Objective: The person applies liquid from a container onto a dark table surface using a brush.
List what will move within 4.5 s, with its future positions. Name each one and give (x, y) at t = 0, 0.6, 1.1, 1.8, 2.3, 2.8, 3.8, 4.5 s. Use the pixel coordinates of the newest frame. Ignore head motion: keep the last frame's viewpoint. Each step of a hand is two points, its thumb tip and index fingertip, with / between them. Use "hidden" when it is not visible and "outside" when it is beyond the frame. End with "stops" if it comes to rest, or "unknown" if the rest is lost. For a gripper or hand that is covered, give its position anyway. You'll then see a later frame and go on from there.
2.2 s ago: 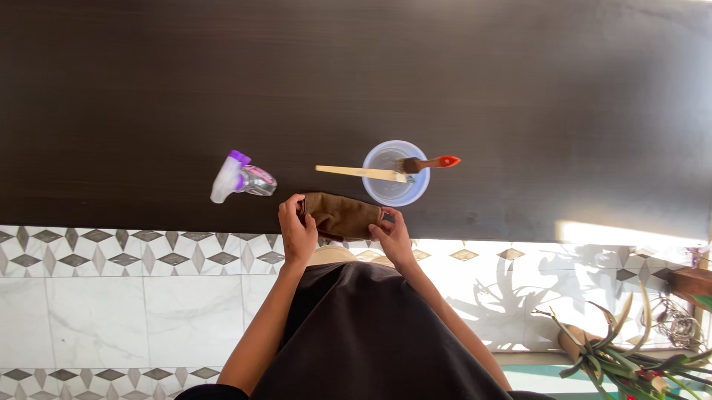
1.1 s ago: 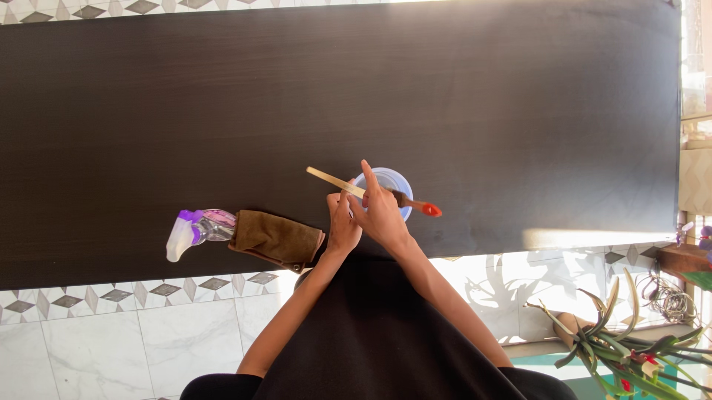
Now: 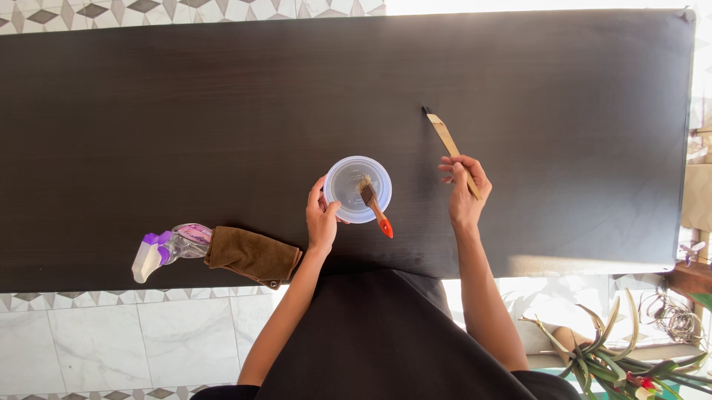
clear round plastic container: (357, 190) (358, 187) (356, 180) (356, 176) (356, 174) (357, 171) (356, 152) (358, 161)
long wooden brush with black bristles: (451, 149) (446, 136) (441, 138) (452, 122) (448, 108) (444, 105) (462, 90) (434, 93)
red-handled paintbrush: (376, 209) (374, 208) (373, 200) (373, 196) (372, 195) (374, 192) (376, 167) (376, 175)
left hand: (338, 203)/(329, 176) (335, 196)/(328, 177) (334, 192)/(328, 173) (332, 189)/(326, 172) (333, 189)/(326, 170) (333, 190)/(326, 168) (332, 185)/(324, 163) (335, 192)/(327, 170)
right hand: (460, 163)/(450, 158) (455, 157)/(447, 148) (446, 162)/(440, 155) (456, 147)/(450, 141) (450, 132)/(444, 126) (446, 129)/(440, 123) (465, 116)/(456, 112) (443, 117)/(434, 114)

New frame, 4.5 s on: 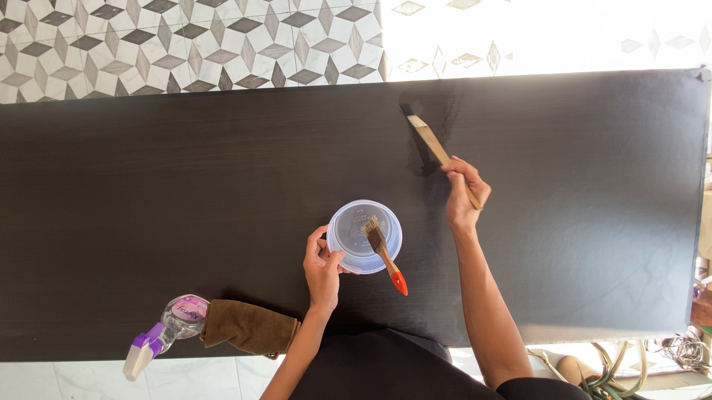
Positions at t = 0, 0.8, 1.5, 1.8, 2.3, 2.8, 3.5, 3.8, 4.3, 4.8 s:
clear round plastic container: (365, 237) (364, 245) (369, 250) (367, 251) (373, 259) (372, 263) (370, 268) (364, 272) (360, 276) (357, 283)
long wooden brush with black bristles: (441, 154) (437, 159) (450, 175) (452, 180) (448, 189) (462, 202) (463, 210) (460, 221) (445, 233) (451, 253)
red-handled paintbrush: (385, 257) (387, 264) (391, 270) (391, 270) (394, 279) (394, 282) (393, 289) (386, 291) (379, 299) (375, 305)
left hand: (341, 251)/(332, 228) (342, 259)/(332, 236) (347, 266)/(337, 241) (345, 266)/(336, 242) (350, 276)/(341, 251) (350, 279)/(340, 254) (348, 285)/(339, 259) (342, 287)/(334, 262) (337, 289)/(330, 262) (334, 294)/(330, 266)
right hand: (450, 170)/(441, 166) (451, 172)/(436, 169) (464, 192)/(449, 190) (465, 193)/(449, 192) (462, 206)/(450, 205) (473, 218)/(458, 218) (476, 231)/(462, 229) (472, 237)/(458, 239) (456, 251)/(443, 250) (459, 271)/(445, 268)

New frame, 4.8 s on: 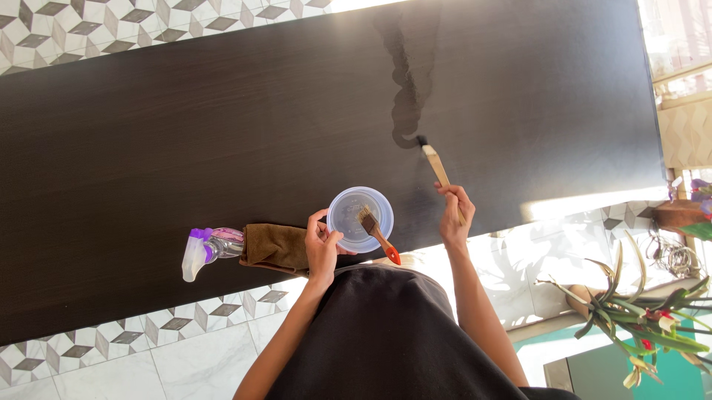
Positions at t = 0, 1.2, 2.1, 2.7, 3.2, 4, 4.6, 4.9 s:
clear round plastic container: (360, 220) (380, 212) (389, 206) (383, 202) (379, 192) (379, 184) (378, 179) (379, 177)
long wooden brush with black bristles: (441, 178) (450, 165) (437, 162) (449, 159) (451, 141) (451, 134) (440, 135) (435, 125)
red-handled paintbrush: (380, 237) (402, 228) (412, 220) (407, 216) (402, 206) (402, 200) (402, 194) (401, 192)
left hand: (340, 234)/(332, 210) (363, 226)/(351, 206) (373, 223)/(359, 204) (366, 218)/(352, 199) (362, 208)/(349, 189) (362, 200)/(350, 181) (360, 195)/(348, 177) (361, 193)/(348, 174)
right hand: (451, 192)/(438, 193) (465, 182)/(453, 182) (457, 172)/(444, 177) (462, 171)/(447, 174) (463, 156)/(448, 156) (465, 153)/(451, 150) (454, 145)/(439, 147) (451, 139)/(437, 138)

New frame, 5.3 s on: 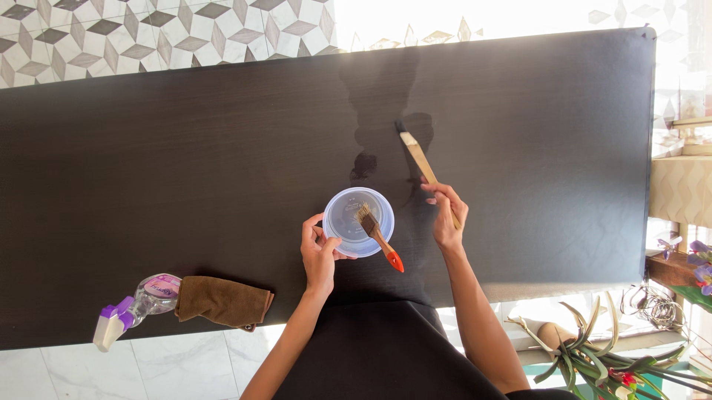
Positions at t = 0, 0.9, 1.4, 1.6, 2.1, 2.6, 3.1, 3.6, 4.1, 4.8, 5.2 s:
clear round plastic container: (358, 222) (361, 213) (361, 210) (360, 208) (359, 208) (358, 209) (355, 212) (362, 217) (367, 224) (372, 234) (372, 238)
long wooden brush with black bristles: (428, 173) (445, 160) (446, 140) (444, 150) (450, 124) (446, 117) (456, 110) (470, 123) (460, 150) (475, 169) (464, 172)
red-handled paintbrush: (382, 241) (384, 233) (382, 228) (383, 227) (382, 226) (381, 227) (380, 229) (385, 233) (391, 240) (395, 251) (396, 256)
left hand: (338, 238)/(328, 215) (340, 230)/(330, 206) (339, 226)/(330, 204) (339, 224)/(330, 201) (338, 223)/(328, 201) (337, 225)/(327, 202) (335, 229)/(326, 207) (341, 233)/(331, 211) (347, 241)/(337, 217) (352, 250)/(341, 227) (352, 256)/(342, 232)
right hand: (443, 193)/(428, 187) (455, 179)/(438, 173) (456, 166)/(443, 157) (454, 168)/(439, 162) (459, 148)/(446, 142) (453, 132)/(436, 130) (466, 129)/(451, 125) (480, 142)/(463, 140) (473, 165)/(456, 163) (489, 190)/(470, 189) (480, 192)/(463, 187)

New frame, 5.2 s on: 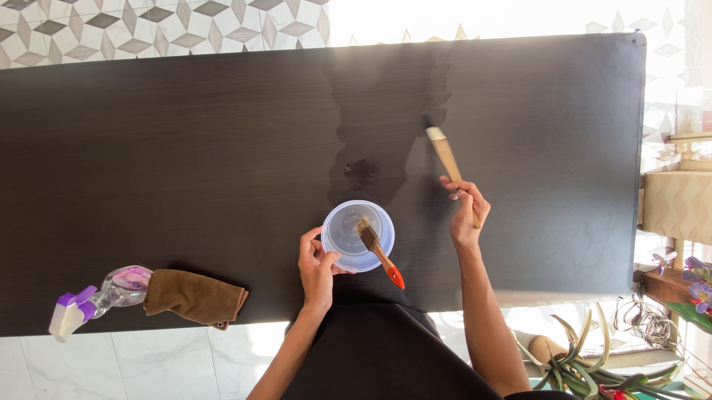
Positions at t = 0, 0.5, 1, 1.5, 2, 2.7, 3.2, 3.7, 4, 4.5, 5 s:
clear round plastic container: (357, 236) (357, 244) (356, 248) (356, 256) (352, 265) (347, 278) (349, 276) (360, 272) (358, 272) (350, 270) (344, 269)
long wooden brush with black bristles: (453, 171) (458, 194) (445, 216) (443, 215) (447, 239) (446, 244) (426, 298) (390, 294) (386, 296) (410, 306) (429, 257)
red-handled paintbrush: (380, 254) (380, 263) (378, 266) (377, 274) (372, 283) (367, 297) (368, 294) (375, 293) (375, 294) (368, 288) (361, 286)
left hand: (336, 253)/(327, 228) (336, 260)/(327, 236) (335, 264)/(326, 241) (335, 273)/(326, 249) (331, 282)/(322, 258) (327, 294)/(318, 268) (328, 293)/(320, 267) (338, 285)/(332, 260) (337, 285)/(331, 258) (331, 285)/(324, 260) (325, 287)/(317, 261)
right hand: (468, 192)/(451, 186) (474, 215)/(454, 215) (461, 233)/(441, 230) (461, 239)/(446, 235) (459, 258)/(441, 258) (456, 265)/(441, 258) (460, 313)/(437, 318) (400, 308)/(391, 313) (401, 309)/(395, 314) (430, 320)/(418, 325) (437, 276)/(423, 271)

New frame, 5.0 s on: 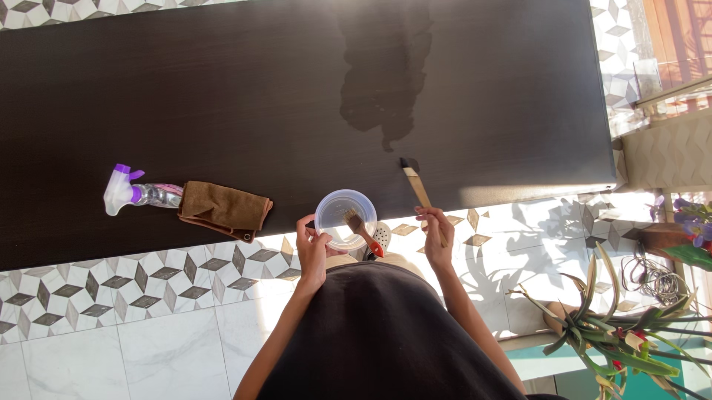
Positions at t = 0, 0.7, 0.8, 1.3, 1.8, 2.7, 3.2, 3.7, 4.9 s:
clear round plastic container: (346, 219) (348, 222) (349, 222) (349, 225) (348, 225) (346, 227) (348, 228) (348, 226) (355, 201)
long wooden brush with black bristles: (424, 200) (425, 202) (420, 196) (414, 184) (415, 195) (416, 175) (414, 176) (416, 191) (435, 164)
red-handled paintbrush: (364, 233) (367, 238) (368, 238) (368, 240) (367, 240) (366, 241) (367, 242) (366, 243) (375, 219)
left hand: (330, 236)/(319, 215) (331, 238)/(321, 218) (332, 239)/(321, 218) (332, 240)/(323, 219) (331, 240)/(322, 220) (331, 244)/(321, 223) (331, 245)/(321, 224) (330, 242)/(322, 220) (338, 215)/(328, 195)
right hand: (433, 216)/(420, 214) (433, 216)/(420, 219) (430, 211)/(418, 212) (422, 199)/(410, 200) (428, 205)/(416, 208) (430, 187)/(418, 189) (426, 186)/(414, 191) (427, 201)/(415, 204) (443, 177)/(432, 176)

